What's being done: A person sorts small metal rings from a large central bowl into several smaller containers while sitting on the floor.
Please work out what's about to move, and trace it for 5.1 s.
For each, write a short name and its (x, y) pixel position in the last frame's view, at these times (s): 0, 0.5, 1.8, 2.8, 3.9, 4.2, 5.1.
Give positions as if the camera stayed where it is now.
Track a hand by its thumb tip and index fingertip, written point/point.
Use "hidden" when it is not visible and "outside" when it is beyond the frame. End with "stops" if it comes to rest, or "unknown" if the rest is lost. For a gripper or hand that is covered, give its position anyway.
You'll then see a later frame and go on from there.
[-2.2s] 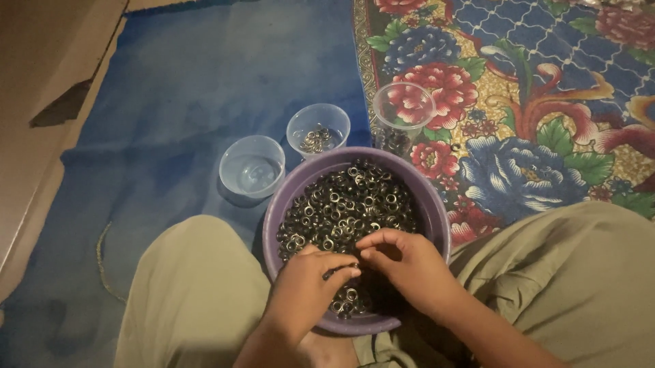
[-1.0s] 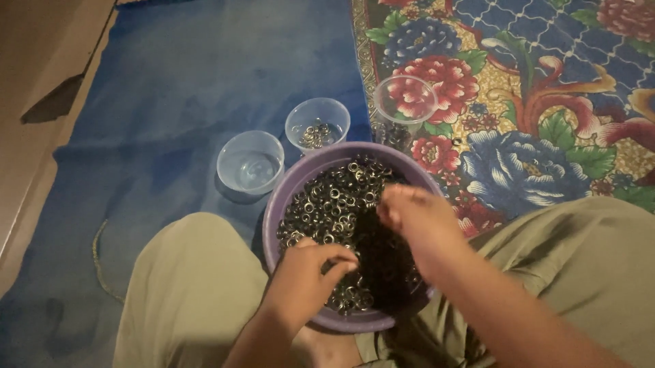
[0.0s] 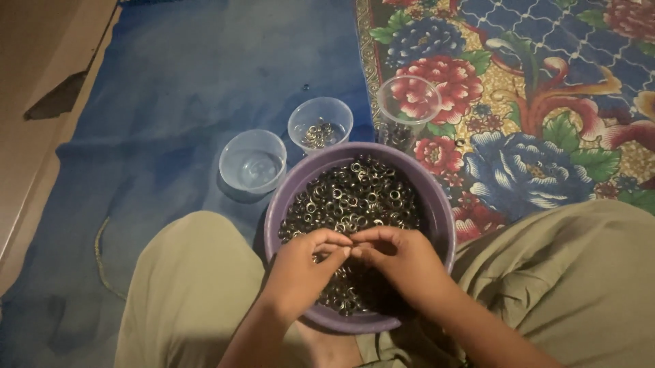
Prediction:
small metal ring: hidden hidden (340, 228) (359, 233) hidden hidden hidden
left hand: (342, 256)/(349, 248) (347, 259)/(349, 252) (334, 238)/(338, 229) (338, 254)/(346, 250) (339, 245)/(346, 237) (352, 258)/(355, 240) (351, 255)/(353, 243)
right hand: (358, 255)/(354, 245) (365, 251)/(360, 244) (350, 211)/(347, 199) (369, 243)/(363, 237) (394, 206)/(390, 202) (424, 109)/(422, 102) (367, 251)/(357, 245)

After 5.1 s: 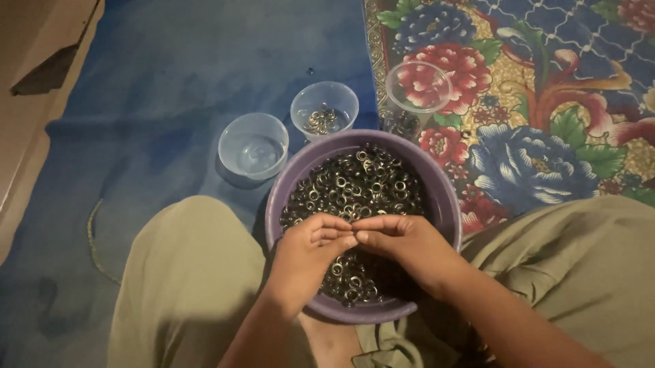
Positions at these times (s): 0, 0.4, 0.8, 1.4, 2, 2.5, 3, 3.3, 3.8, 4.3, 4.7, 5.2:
small metal ring: (353, 232) (355, 228) (354, 227) (355, 225) (358, 234) (370, 216) hidden hidden hidden hidden hidden hidden
small metal ring: hidden hidden hidden hidden hidden (349, 225) (355, 235) (354, 229) (366, 215) (428, 86) hidden hidden
left hand: (349, 244)/(351, 232) (343, 236)/(347, 227) (349, 239)/(349, 230) (348, 241)/(351, 224) (355, 246)/(355, 238) (344, 234)/(347, 225) (351, 243)/(352, 235) (349, 240)/(351, 231) (357, 260)/(357, 235) (348, 240)/(347, 230) (340, 239)/(343, 229) (339, 238)/(347, 233)
right hand: (365, 240)/(354, 234) (367, 240)/(358, 228) (368, 238)/(359, 229) (368, 233)/(359, 232) (365, 234)/(363, 232) (377, 222)/(370, 215) (411, 124)/(408, 115) (376, 190)/(376, 173) (374, 225)/(369, 217) (431, 94)/(429, 89) (353, 240)/(354, 224) (369, 239)/(360, 230)

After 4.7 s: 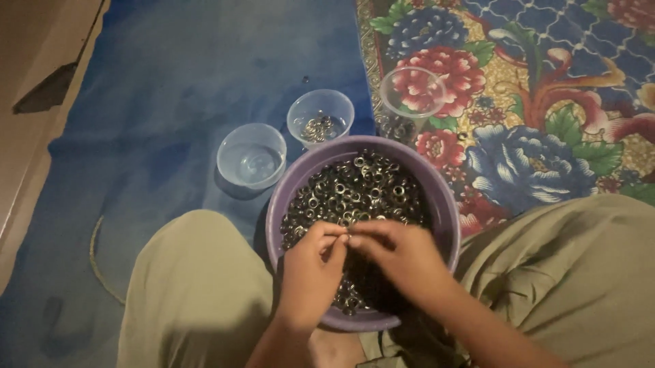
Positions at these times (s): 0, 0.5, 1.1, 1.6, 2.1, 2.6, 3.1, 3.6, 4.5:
small metal ring: hidden hidden hidden hidden hidden (362, 243) (363, 241) (351, 222) hidden
left hand: (342, 246)/(345, 236) (341, 245)/(348, 240) (353, 247)/(357, 237) (344, 233)/(346, 228) (313, 123)/(310, 120) (359, 255)/(357, 235) (362, 256)/(360, 251) (348, 228)/(349, 226) (354, 261)/(356, 245)
right hand: (355, 247)/(356, 230) (370, 246)/(361, 237) (373, 246)/(364, 239) (366, 271)/(357, 245) (370, 264)/(363, 259) (371, 252)/(364, 243) (374, 248)/(365, 233) (379, 239)/(371, 229) (378, 242)/(370, 228)

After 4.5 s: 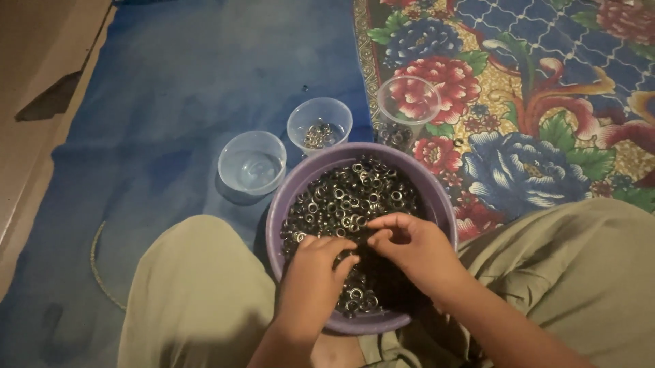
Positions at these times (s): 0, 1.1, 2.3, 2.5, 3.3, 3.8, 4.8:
small metal ring: hidden hidden hidden (344, 242) (342, 238) (355, 241) (369, 227)
left hand: (353, 263)/(354, 247) (344, 252)/(344, 235) (333, 255)/(344, 234) (337, 253)/(346, 239) (336, 247)/(341, 238) (347, 252)/(353, 241) (347, 252)/(350, 238)
right hand: (376, 244)/(368, 231) (367, 208)/(365, 191) (372, 234)/(370, 243) (374, 234)/(369, 240) (372, 206)/(373, 190) (365, 249)/(359, 246) (377, 237)/(371, 229)

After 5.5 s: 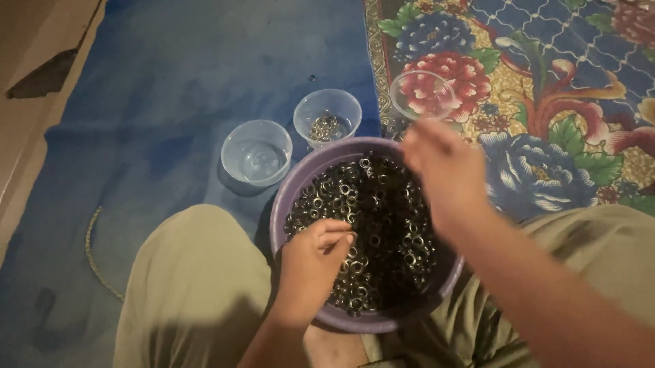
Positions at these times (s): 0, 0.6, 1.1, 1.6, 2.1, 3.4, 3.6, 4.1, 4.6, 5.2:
left hand: (347, 243)/(348, 230) (343, 243)/(348, 234) (343, 230)/(342, 225) (330, 158)/(323, 155) (363, 256)/(364, 232) (354, 249)/(358, 235) (356, 252)/(362, 239) (356, 254)/(352, 250) (357, 257)/(353, 253) (359, 257)/(362, 246)
right hand: (411, 145)/(418, 121) (370, 255)/(365, 247) (378, 248)/(373, 238) (380, 247)/(375, 235) (379, 248)/(371, 244) (375, 253)/(372, 241) (377, 249)/(373, 236) (384, 249)/(377, 234) (380, 248)/(373, 234) (379, 247)/(371, 233)

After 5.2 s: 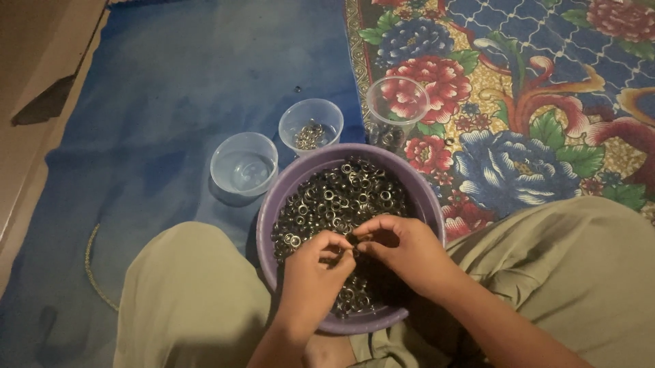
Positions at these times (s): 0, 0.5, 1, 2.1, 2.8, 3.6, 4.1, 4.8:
small metal ring: (353, 247) (341, 238) hidden hidden hidden hidden hidden hidden
left hand: (348, 262)/(350, 251) (338, 247)/(339, 242) (302, 140)/(298, 136) (352, 253)/(351, 242) (348, 254)/(348, 243) (328, 214)/(334, 209) (343, 213)/(338, 192) (352, 257)/(352, 243)
right hand: (367, 251)/(359, 238) (372, 251)/(366, 239) (374, 250)/(369, 240) (369, 247)/(361, 236) (364, 254)/(365, 252) (372, 246)/(368, 246) (373, 248)/(369, 245) (368, 249)/(364, 245)

